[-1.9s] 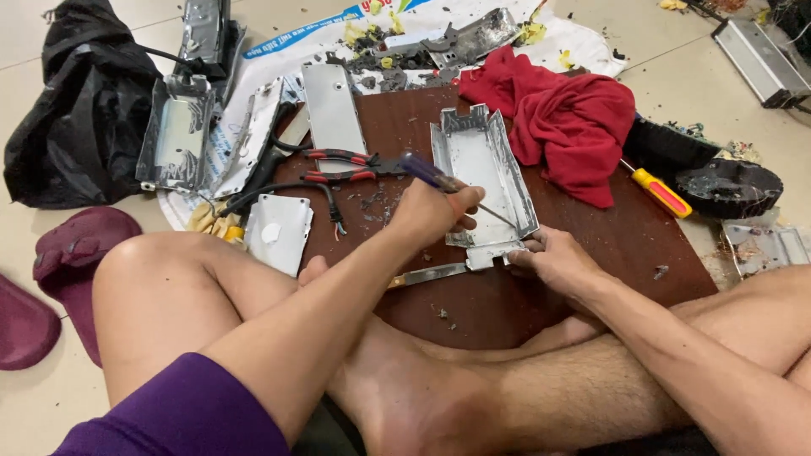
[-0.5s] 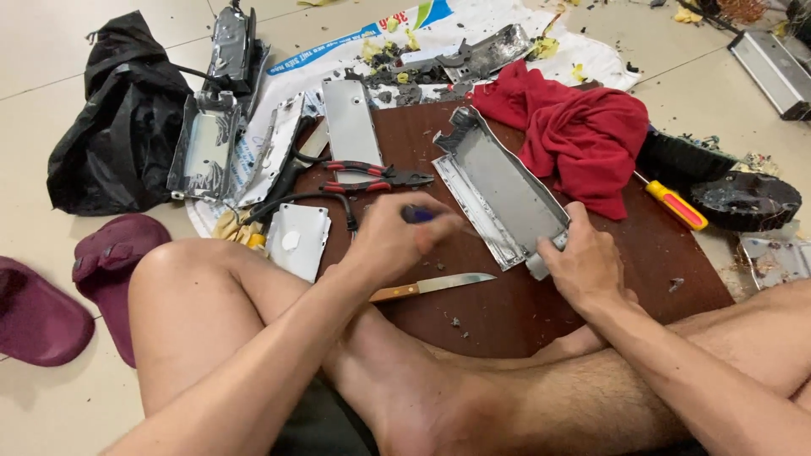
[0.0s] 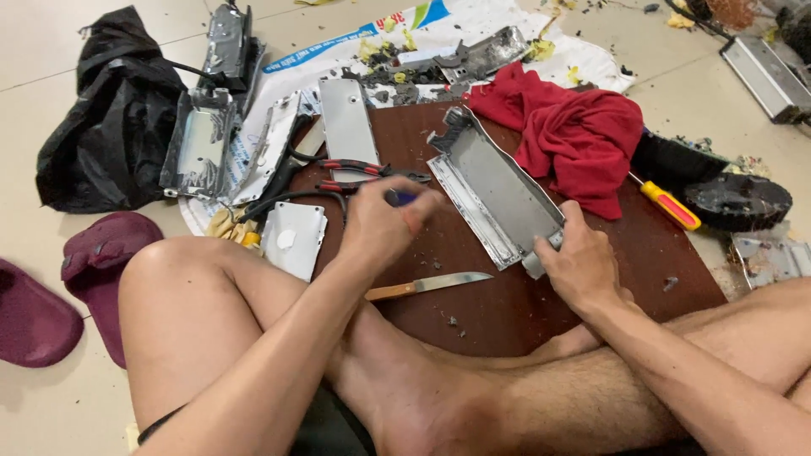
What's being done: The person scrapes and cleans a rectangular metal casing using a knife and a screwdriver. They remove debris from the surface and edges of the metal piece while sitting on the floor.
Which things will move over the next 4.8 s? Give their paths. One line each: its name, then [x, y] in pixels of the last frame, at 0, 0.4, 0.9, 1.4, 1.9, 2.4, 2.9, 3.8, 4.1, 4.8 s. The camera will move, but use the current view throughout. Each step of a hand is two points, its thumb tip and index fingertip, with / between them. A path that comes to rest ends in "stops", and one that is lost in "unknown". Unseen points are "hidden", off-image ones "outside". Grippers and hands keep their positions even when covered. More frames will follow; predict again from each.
purple-handled screwdriver: [428, 205] [434, 204] [432, 197] [425, 199] [429, 204] [440, 216] [446, 254] [451, 265] [450, 265] [468, 269]
left hand: [441, 197]/[433, 194] [440, 200]/[433, 195] [440, 192]/[432, 189] [429, 192]/[425, 189] [434, 198]/[430, 195] [446, 208]/[437, 205] [435, 255]/[438, 240] [430, 275]/[443, 278] [430, 278]/[442, 280] [456, 287]/[469, 281]

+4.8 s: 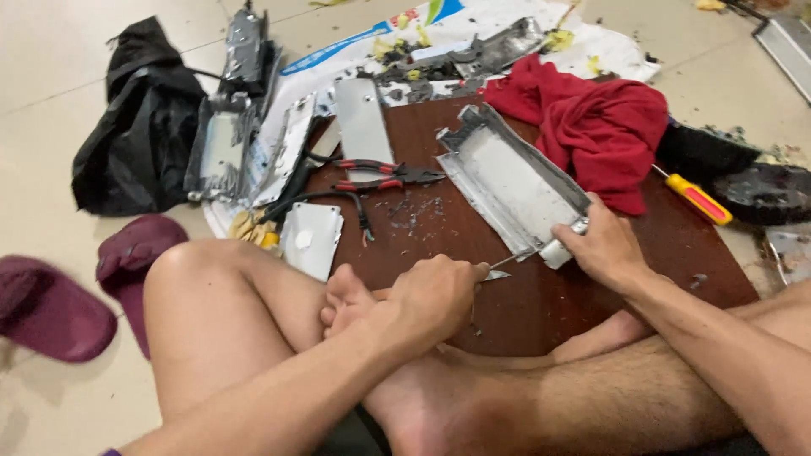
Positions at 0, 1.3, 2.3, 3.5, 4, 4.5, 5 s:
rectangular silver metal casing: [516, 184] [541, 176] [558, 166] [575, 251] [611, 242] stops
purple-handled screwdriver: [482, 270] [476, 273] [429, 229] [467, 249] [497, 263] hidden hidden
left hand: [470, 288]/[483, 282] [471, 290]/[484, 279] [447, 229]/[436, 240] [469, 267]/[461, 276] [483, 298]/[492, 288] [523, 261]/[512, 276] [500, 266]/[495, 267]
right hand: [554, 226]/[574, 212] [562, 227]/[592, 215] [550, 198]/[556, 212] [490, 278]/[528, 201] [519, 244]/[574, 179] [531, 251]/[563, 187] [518, 259]/[556, 194]

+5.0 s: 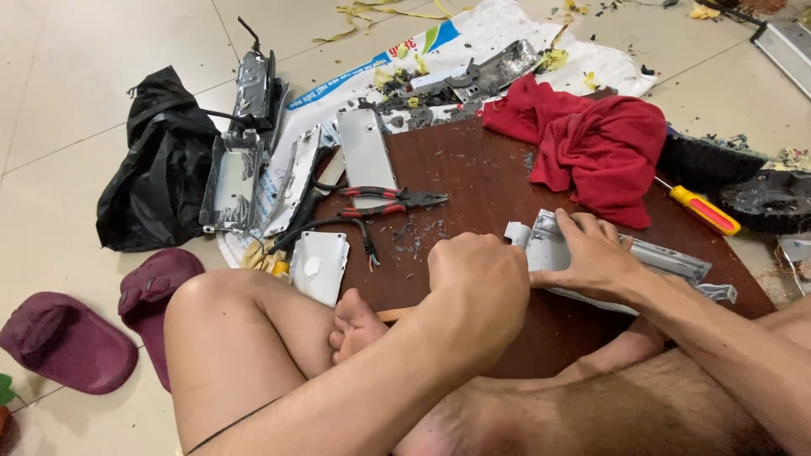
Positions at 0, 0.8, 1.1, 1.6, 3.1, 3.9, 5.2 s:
purple-handled screwdriver: hidden [511, 303] [507, 301] [512, 267] [516, 273] [516, 266] [529, 267]
left hand: [501, 288]/[496, 288] [528, 365]/[530, 344] [511, 343]/[516, 333] [514, 292]/[514, 303] [516, 309]/[522, 310] [522, 292]/[517, 300] [536, 309]/[534, 309]
right hand: [523, 278]/[560, 212] [519, 299]/[544, 214] [519, 290]/[548, 210] [524, 287]/[542, 216] [527, 291]/[544, 220] [535, 286]/[545, 217] [534, 285]/[545, 219]

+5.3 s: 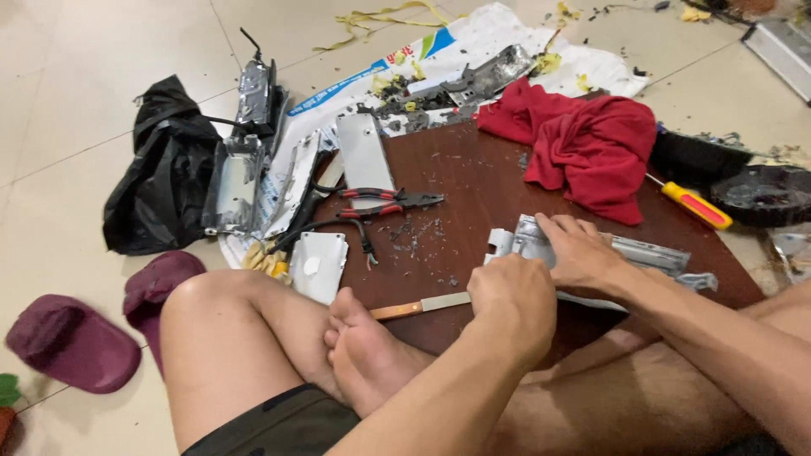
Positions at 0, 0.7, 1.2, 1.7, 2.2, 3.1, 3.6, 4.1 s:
purple-handled screwdriver: [520, 255] [522, 253] [520, 258] [521, 268] [515, 264] [506, 267] [507, 266] [506, 259]
left hand: [527, 294]/[526, 297] [527, 283]/[525, 289] [524, 303]/[524, 303] [522, 299]/[519, 308] [509, 288]/[506, 300] [521, 284]/[500, 300] [513, 304]/[511, 303] [506, 283]/[493, 289]

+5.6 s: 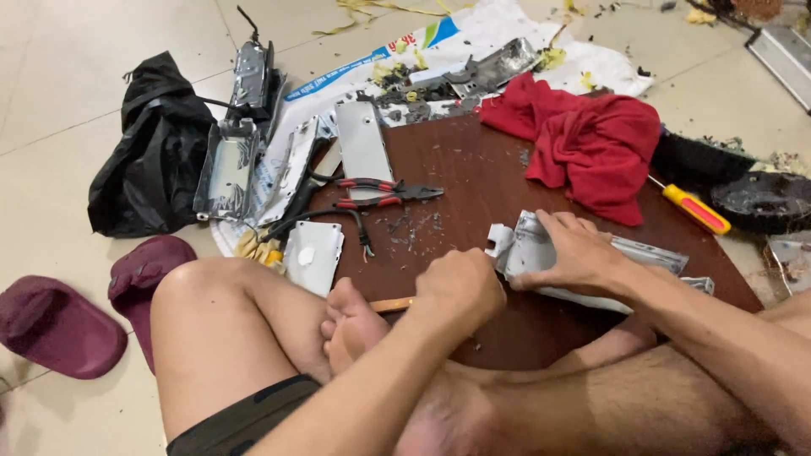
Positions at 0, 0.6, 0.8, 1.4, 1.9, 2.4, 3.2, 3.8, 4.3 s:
rectangular silver metal casing: [597, 261] [567, 265] [574, 259] [580, 263] [579, 264] [578, 262] [579, 258] stops
purple-handled screwdriver: [494, 260] [444, 279] [451, 282] [467, 273] [469, 277] [457, 288] [477, 291] [486, 278] [471, 276]
left hand: [487, 282]/[477, 280] [432, 291]/[440, 297] [430, 302]/[436, 306] [444, 274]/[444, 282] [434, 298]/[440, 307] [433, 292]/[437, 303] [481, 321]/[468, 331] [478, 295]/[468, 301] [460, 285]/[449, 293]
right hand: [513, 284]/[540, 212] [531, 339]/[509, 237] [574, 324]/[518, 243] [514, 320]/[525, 228] [513, 319]/[526, 227] [511, 318]/[524, 227] [512, 311]/[528, 225] [512, 304]/[530, 222] [511, 305]/[530, 222]

